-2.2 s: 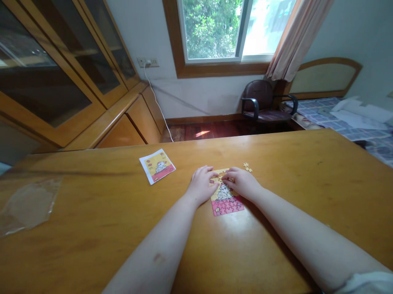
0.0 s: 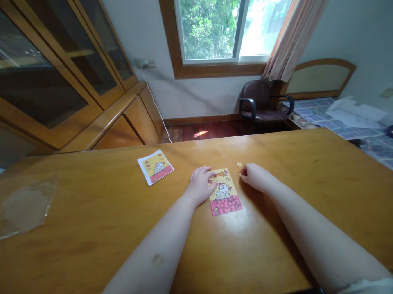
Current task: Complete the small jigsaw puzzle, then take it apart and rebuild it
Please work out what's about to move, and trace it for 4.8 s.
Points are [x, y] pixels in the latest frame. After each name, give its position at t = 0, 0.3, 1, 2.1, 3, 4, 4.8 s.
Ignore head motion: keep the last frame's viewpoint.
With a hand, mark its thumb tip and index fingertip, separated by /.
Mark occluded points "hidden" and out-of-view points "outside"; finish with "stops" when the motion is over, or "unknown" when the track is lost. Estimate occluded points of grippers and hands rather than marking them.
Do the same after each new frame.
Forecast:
yellow jigsaw piece: [241, 174] [236, 174] [218, 175] [217, 176] hidden hidden hidden
yellow jigsaw piece: [239, 164] [239, 164] [239, 164] [239, 164] [238, 165] [240, 168] [236, 172]
left hand: [216, 183]/[217, 176] [216, 183]/[217, 176] [214, 182]/[215, 172] [212, 183]/[215, 174] [219, 185]/[220, 175] [221, 190]/[223, 180] [220, 189]/[222, 180]
right hand: [244, 177]/[244, 178] [240, 178]/[239, 177] [222, 180]/[218, 181] [219, 184]/[216, 178] [238, 167]/[236, 165] [244, 168]/[241, 169] [237, 172]/[240, 172]

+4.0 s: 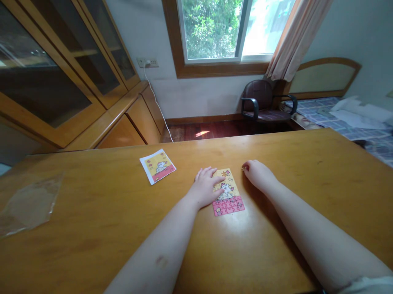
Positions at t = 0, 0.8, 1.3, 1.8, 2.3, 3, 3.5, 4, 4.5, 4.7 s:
yellow jigsaw piece: [243, 168] [239, 172] [235, 172] [231, 174] [228, 173] [226, 173] [224, 173] stops
left hand: [223, 190]/[225, 180] [222, 189]/[224, 179] [223, 189]/[225, 179] [223, 189]/[225, 179] [223, 189]/[220, 172] stops
right hand: [246, 168]/[243, 169] [240, 172]/[242, 172] [236, 174]/[237, 174] [234, 175]/[232, 174] [233, 178]/[228, 180] [228, 174]/[226, 174] [226, 174]/[224, 174] [226, 176]/[223, 176] stops

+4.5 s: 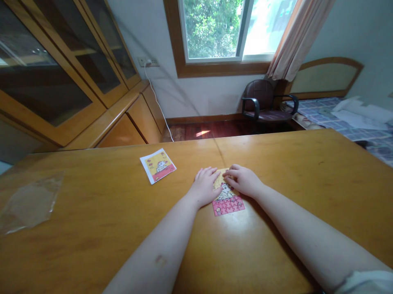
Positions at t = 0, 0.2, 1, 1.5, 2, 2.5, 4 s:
small yellow and pink jigsaw puzzle: [226, 193] [226, 193] [226, 193] [226, 193] [218, 184] [215, 178] [216, 177]
right hand: [226, 177]/[223, 176] [225, 178]/[224, 179] [226, 177]/[223, 172] [225, 179]/[224, 178] [224, 195]/[219, 173] [220, 192]/[218, 169] [229, 171]/[229, 160]

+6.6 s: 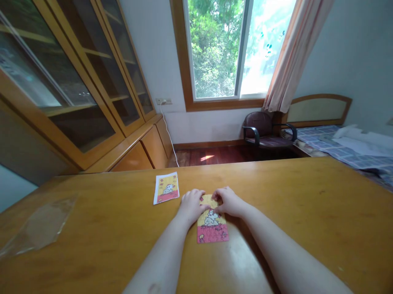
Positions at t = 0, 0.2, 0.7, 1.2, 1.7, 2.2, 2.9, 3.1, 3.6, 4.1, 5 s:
small yellow and pink jigsaw puzzle: [212, 219] [212, 220] [214, 227] [214, 213] [215, 206] [211, 203] [215, 205] [215, 205] [215, 206] stops
left hand: [209, 207]/[205, 194] [208, 207]/[204, 194] [210, 205]/[207, 203] [208, 197]/[206, 187] [214, 207]/[214, 203] [207, 200]/[211, 196] [210, 201]/[212, 190] [212, 203]/[212, 190] [212, 205]/[213, 189] [206, 199]/[211, 194] [207, 196]/[210, 192]
right hand: [213, 214]/[213, 200] [211, 210]/[214, 195] [213, 206]/[215, 203] [215, 191]/[217, 191] [215, 190]/[215, 190] [211, 201]/[209, 195] [216, 195]/[212, 192] [218, 195]/[212, 193] [217, 196]/[210, 196] [211, 200]/[208, 195] [214, 191]/[212, 192]

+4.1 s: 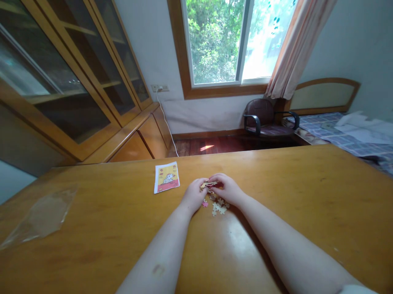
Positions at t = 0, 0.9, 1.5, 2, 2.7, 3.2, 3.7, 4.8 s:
left hand: [207, 187]/[212, 183] [208, 184]/[210, 181] [206, 186]/[208, 178] [202, 185]/[209, 180] [210, 187]/[214, 185] [209, 188]/[210, 188] [200, 182]/[206, 182] [220, 211]/[225, 197]
right hand: [212, 188]/[208, 183] [214, 180]/[212, 180] [214, 181]/[213, 181] [219, 180]/[214, 176] [216, 182]/[212, 180] [213, 184]/[210, 183] [219, 180]/[214, 180] [219, 178]/[218, 179]

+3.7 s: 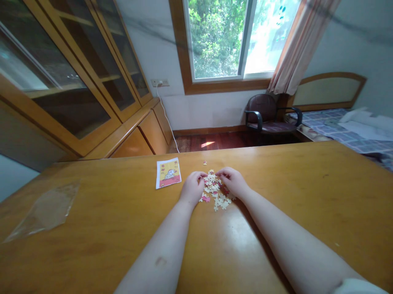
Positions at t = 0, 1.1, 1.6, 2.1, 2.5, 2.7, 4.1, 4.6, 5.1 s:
left hand: [202, 178]/[207, 178] [222, 206]/[226, 192] [212, 185]/[217, 186] [212, 183]/[214, 181] [211, 197]/[207, 197] [212, 194]/[211, 196] [202, 184]/[203, 181] [206, 184]/[206, 180] [211, 187]/[212, 183]
right hand: [220, 175]/[215, 176] [221, 174]/[220, 175] [215, 181]/[215, 180] [216, 177]/[219, 182] [217, 177]/[221, 182] [217, 178]/[220, 183] [217, 179]/[218, 182] [213, 185]/[210, 179] [213, 189]/[211, 185]

